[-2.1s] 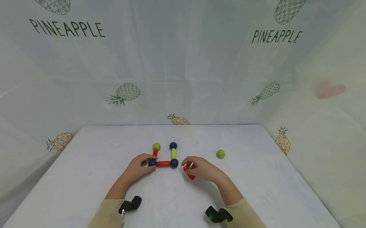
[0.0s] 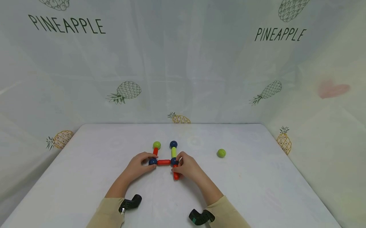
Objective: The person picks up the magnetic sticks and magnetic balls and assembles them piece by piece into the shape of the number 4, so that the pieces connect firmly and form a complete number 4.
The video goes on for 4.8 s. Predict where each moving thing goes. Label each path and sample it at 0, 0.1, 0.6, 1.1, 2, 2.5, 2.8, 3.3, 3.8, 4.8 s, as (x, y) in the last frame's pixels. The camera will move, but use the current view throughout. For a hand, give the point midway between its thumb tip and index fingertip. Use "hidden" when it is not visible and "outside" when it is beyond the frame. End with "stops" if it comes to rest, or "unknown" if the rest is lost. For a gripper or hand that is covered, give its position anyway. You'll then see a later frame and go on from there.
right hand: (174, 168) (174, 167) (174, 166) (173, 163) (172, 164) (184, 153) (194, 149) (210, 147) (217, 148) (218, 153)

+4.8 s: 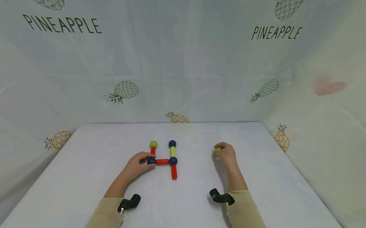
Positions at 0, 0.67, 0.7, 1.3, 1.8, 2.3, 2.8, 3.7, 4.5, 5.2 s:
green magnetic ball: (217, 151) (202, 151) (201, 151) (190, 154) (187, 159) (181, 168) (179, 176) (176, 183) stops
right hand: (216, 152) (200, 153) (199, 154) (187, 156) (184, 162) (179, 172) (175, 182) (173, 187) (170, 186) (169, 186)

